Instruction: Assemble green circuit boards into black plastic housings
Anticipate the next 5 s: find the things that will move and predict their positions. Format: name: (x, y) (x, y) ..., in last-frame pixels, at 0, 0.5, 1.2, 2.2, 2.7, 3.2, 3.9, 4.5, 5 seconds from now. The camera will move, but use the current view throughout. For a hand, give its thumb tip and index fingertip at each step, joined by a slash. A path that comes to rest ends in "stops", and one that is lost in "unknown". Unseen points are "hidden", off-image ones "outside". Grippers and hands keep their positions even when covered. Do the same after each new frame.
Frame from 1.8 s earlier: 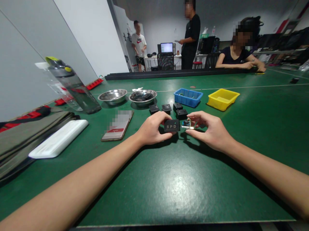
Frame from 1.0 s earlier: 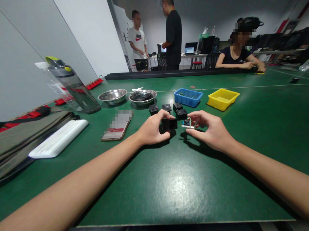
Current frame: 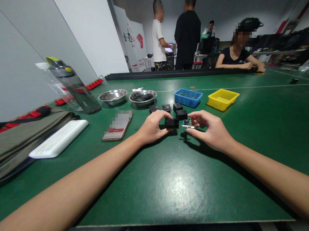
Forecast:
green circuit board with blue components: (188, 123) (187, 123) (186, 124) (185, 124) (185, 124) (184, 125) (183, 128) (184, 128) (185, 126)
left hand: (171, 127)/(171, 121) (171, 127)/(172, 121) (171, 127)/(172, 121) (171, 128)/(171, 120) (172, 129)/(171, 121) (174, 131)/(173, 122) (175, 133)/(174, 125) stops
right hand: (187, 130)/(187, 118) (187, 130)/(185, 118) (186, 130)/(184, 119) (186, 131)/(184, 120) (186, 130)/(184, 119) (186, 133)/(184, 119) (185, 135)/(183, 122) stops

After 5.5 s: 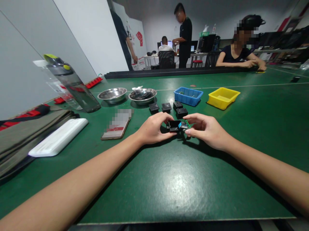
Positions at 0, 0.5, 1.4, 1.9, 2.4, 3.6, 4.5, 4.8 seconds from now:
black plastic housing marked SPD: (174, 126) (176, 127) (175, 124) (173, 123) (173, 123) (173, 123) (167, 117) (168, 118)
green circuit board with blue components: (184, 126) (185, 122) (188, 119) (186, 123) (185, 125) (189, 118) stops
left hand: (175, 132)/(173, 123) (178, 134)/(176, 125) (174, 130)/(174, 121) (174, 129)/(172, 121) (173, 129)/(172, 121) (174, 129)/(172, 121) (169, 123)/(168, 116) (167, 123)/(167, 116)
right hand: (185, 133)/(183, 121) (186, 131)/(184, 118) (187, 128)/(188, 116) (186, 132)/(186, 119) (185, 134)/(185, 120) (188, 125)/(190, 114) stops

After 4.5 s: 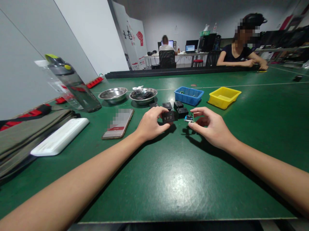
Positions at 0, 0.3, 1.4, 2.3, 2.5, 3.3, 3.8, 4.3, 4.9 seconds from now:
black plastic housing marked SPD: (168, 117) (169, 117) (169, 118) (174, 121) (174, 121) (174, 121) (175, 123) (174, 125) (174, 126)
green circuit board with blue components: (189, 118) (189, 119) (188, 119) (188, 118) (187, 119) (188, 119) (191, 116) (188, 126) (188, 128)
left hand: (169, 123)/(168, 115) (168, 122)/(168, 116) (170, 124)/(169, 116) (174, 128)/(174, 119) (175, 128)/(174, 119) (174, 128)/(174, 118) (175, 129)/(175, 119) (175, 132)/(174, 124) (176, 133)/(173, 124)
right hand: (188, 125)/(189, 114) (188, 125)/(189, 114) (188, 126)/(189, 115) (187, 126)/(188, 114) (187, 126)/(188, 115) (187, 123)/(189, 115) (192, 116)/(192, 113) (192, 129)/(188, 123) (203, 119)/(200, 115)

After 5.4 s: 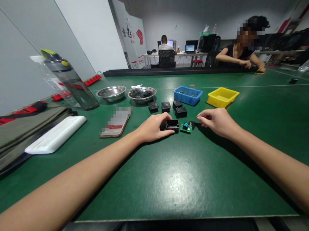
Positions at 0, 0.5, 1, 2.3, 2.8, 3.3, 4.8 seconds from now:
green circuit board with blue components: (186, 128) (186, 127) (188, 123) (180, 127) (179, 126) (177, 127) hidden
left hand: (174, 132)/(171, 123) (174, 133)/(172, 123) (174, 131)/(172, 123) (177, 134)/(175, 125) (176, 134)/(176, 125) (177, 134)/(176, 125) (179, 135)/(179, 126)
right hand: (198, 118)/(196, 122) (188, 132)/(184, 124) (190, 126)/(187, 123) (184, 131)/(182, 128) (184, 130)/(183, 128) (183, 131)/(182, 129) (181, 132)/(178, 131)

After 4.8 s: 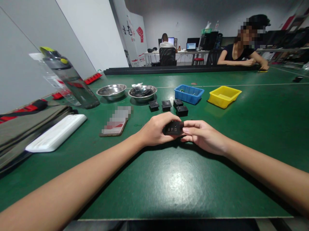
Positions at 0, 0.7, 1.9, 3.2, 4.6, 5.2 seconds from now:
flat black plastic lid: hidden hidden (195, 124) (182, 122) (182, 119) (192, 110)
left hand: (180, 134)/(180, 125) (179, 135)/(181, 126) (177, 131)/(172, 126) (179, 130)/(179, 119) (175, 129)/(174, 118) (174, 131)/(173, 125)
right hand: (182, 131)/(178, 130) (180, 136)/(180, 130) (190, 129)/(188, 125) (186, 124)/(186, 120) (185, 126)/(186, 118) (194, 113)/(195, 115)

